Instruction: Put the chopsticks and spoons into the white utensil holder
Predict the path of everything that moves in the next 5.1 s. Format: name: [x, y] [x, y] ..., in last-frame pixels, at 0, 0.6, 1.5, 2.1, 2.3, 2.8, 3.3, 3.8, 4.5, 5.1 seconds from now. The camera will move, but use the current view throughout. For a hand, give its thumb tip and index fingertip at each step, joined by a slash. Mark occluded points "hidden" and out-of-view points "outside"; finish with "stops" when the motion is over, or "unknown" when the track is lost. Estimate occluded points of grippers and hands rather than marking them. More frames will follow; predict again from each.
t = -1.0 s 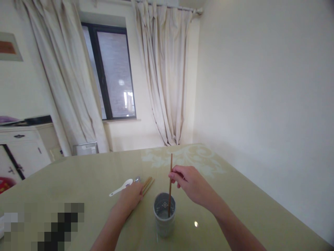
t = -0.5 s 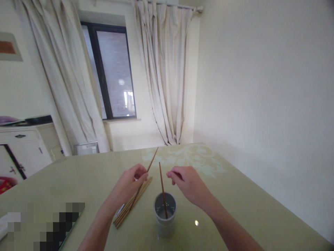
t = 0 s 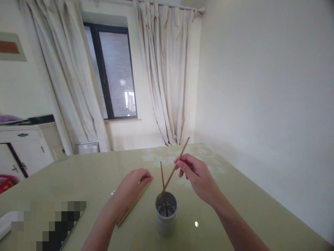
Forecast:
wooden chopstick: [174, 169] [165, 188] [165, 188] hidden hidden hidden hidden hidden hidden hidden
wooden chopstick: hidden hidden [172, 179] [166, 188] hidden hidden hidden hidden hidden hidden
wooden chopstick: hidden hidden hidden [149, 173] [163, 177] [170, 182] [168, 187] hidden hidden hidden
wooden chopstick: hidden hidden hidden hidden hidden hidden hidden [162, 177] [168, 187] hidden
wooden chopstick: hidden hidden hidden hidden hidden hidden hidden hidden [140, 191] [163, 177]
right hand: [176, 162]/[174, 166] [169, 175]/[170, 186] [172, 171]/[173, 177] [167, 170]/[166, 174] [168, 168]/[167, 173] [172, 174]/[173, 180] [172, 175]/[173, 182] [168, 169]/[164, 171] [169, 177]/[170, 186] [169, 168]/[165, 173]

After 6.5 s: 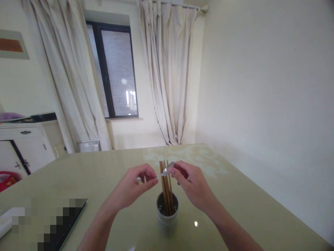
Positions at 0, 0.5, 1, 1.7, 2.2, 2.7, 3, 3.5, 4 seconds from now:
white ceramic spoon: [121, 187] [121, 187] [121, 187] [121, 187] [129, 181] [136, 179] [158, 165] [170, 183] [163, 207]
large metal spoon: [165, 172] [174, 180] [169, 193] stops
slim metal spoon: [139, 178] [139, 178] [134, 189] [167, 174] [176, 183] [167, 183] [208, 162] stops
left hand: [157, 178]/[154, 180] [132, 186]/[131, 187] [128, 192]/[130, 193] [163, 176]/[162, 177] [128, 183]/[131, 177] [136, 181]/[136, 180] [158, 170]/[155, 161] [157, 174]/[156, 164] [170, 227]/[153, 191]
right hand: [170, 168]/[169, 175] [179, 165]/[180, 168] [174, 172]/[174, 177] [181, 158]/[177, 160] [179, 163]/[175, 170] [167, 176]/[167, 182] [169, 170]/[167, 163] [174, 173]/[170, 173] [168, 190]/[166, 192]

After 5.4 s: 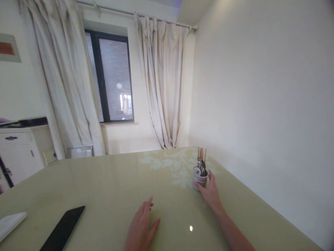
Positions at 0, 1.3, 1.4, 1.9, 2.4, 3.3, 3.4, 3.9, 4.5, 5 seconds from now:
white utensil holder: [200, 181] [201, 178] [201, 178] [200, 180] [186, 188] [168, 209] [169, 210] [168, 207] stops
bunch of wooden chopsticks: [202, 158] [202, 158] [202, 158] [202, 158] [202, 158] [166, 176] [164, 170] [133, 177] [136, 189] [135, 201]
right hand: [196, 180]/[208, 170] [183, 197]/[188, 180] [195, 184]/[205, 172] [194, 179]/[209, 171] [183, 189]/[190, 175] [166, 223]/[168, 192] [166, 224]/[169, 192] stops

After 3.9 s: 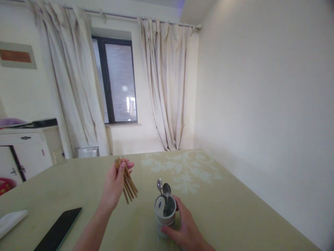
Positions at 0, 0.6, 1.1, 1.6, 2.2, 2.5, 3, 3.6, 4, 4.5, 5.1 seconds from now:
slim metal spoon: [160, 188] [160, 188] [160, 188] [160, 188] [160, 188] [160, 188] [160, 188] [160, 188] [160, 188] [162, 190] [163, 170]
bunch of wooden chopsticks: [126, 181] [130, 194] [128, 208] [128, 202] [126, 206] [129, 196] [125, 203] stops
left hand: [126, 160]/[127, 161] [139, 179]/[135, 178] [146, 196]/[143, 195] [144, 196]/[144, 193] [138, 200]/[136, 193] [136, 200]/[137, 194] [131, 198]/[131, 197] [132, 197]/[133, 197] [134, 196]/[134, 197] [135, 205]/[136, 197] [160, 173]/[165, 175]
right hand: [164, 230]/[167, 197] [164, 232]/[167, 198] [165, 232]/[168, 199] [165, 230]/[168, 198] [166, 230]/[168, 198] [165, 228]/[168, 197] [165, 225]/[169, 197] [177, 198]/[177, 179] [157, 177]/[158, 174] [159, 181]/[162, 188] [170, 158]/[168, 167]

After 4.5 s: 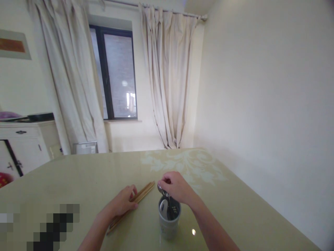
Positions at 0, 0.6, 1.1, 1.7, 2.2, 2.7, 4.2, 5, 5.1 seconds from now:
white ceramic spoon: [164, 208] [164, 208] [164, 208] [164, 208] [164, 208] [163, 203] [123, 183] [128, 188] [127, 189]
large metal spoon: [170, 199] [170, 199] [170, 199] [171, 190] [154, 170] [132, 185] [130, 193] stops
slim metal spoon: [164, 194] [167, 175] [134, 182] [141, 188] [135, 193] stops
left hand: [134, 205]/[136, 197] [163, 176]/[168, 177] [132, 181]/[133, 185] [136, 188]/[138, 190] [154, 173]/[155, 175] [128, 188]/[131, 187] [122, 183]/[123, 183] [125, 185]/[127, 185] [129, 183]/[131, 183]
right hand: [160, 182]/[163, 190] [175, 160]/[172, 169] [162, 186]/[160, 181] [172, 169]/[170, 176] [167, 169]/[163, 162] [166, 199]/[162, 197] [162, 197]/[161, 181] [168, 200]/[164, 190] [170, 199]/[165, 193]

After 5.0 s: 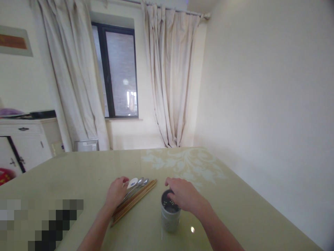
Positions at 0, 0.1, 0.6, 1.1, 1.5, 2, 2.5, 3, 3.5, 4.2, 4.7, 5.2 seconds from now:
wooden chopstick: hidden hidden hidden [146, 174] [170, 168] [169, 187] [158, 189] [165, 188] stops
wooden chopstick: hidden hidden hidden hidden hidden hidden hidden [141, 188] [169, 181] [162, 188] stops
wooden chopstick: hidden hidden hidden hidden hidden hidden hidden hidden hidden hidden [157, 180] [173, 178]
left hand: [127, 181]/[129, 182] [131, 180]/[133, 180] [142, 197]/[144, 197] [151, 174]/[148, 179] [154, 173]/[155, 179] [139, 195]/[141, 195] [139, 198]/[141, 199] [147, 178]/[145, 186] [159, 175]/[160, 181] [140, 198]/[141, 199] [162, 174]/[159, 176] [141, 186]/[141, 190]
right hand: [170, 196]/[166, 187] [172, 195]/[167, 189] [175, 193]/[170, 192] [164, 179]/[164, 182] [178, 155]/[175, 159] [169, 171]/[170, 181] [169, 172]/[171, 182] [165, 171]/[164, 181] [174, 160]/[173, 164] [168, 173]/[167, 184] [164, 167]/[161, 173] [176, 163]/[176, 169]

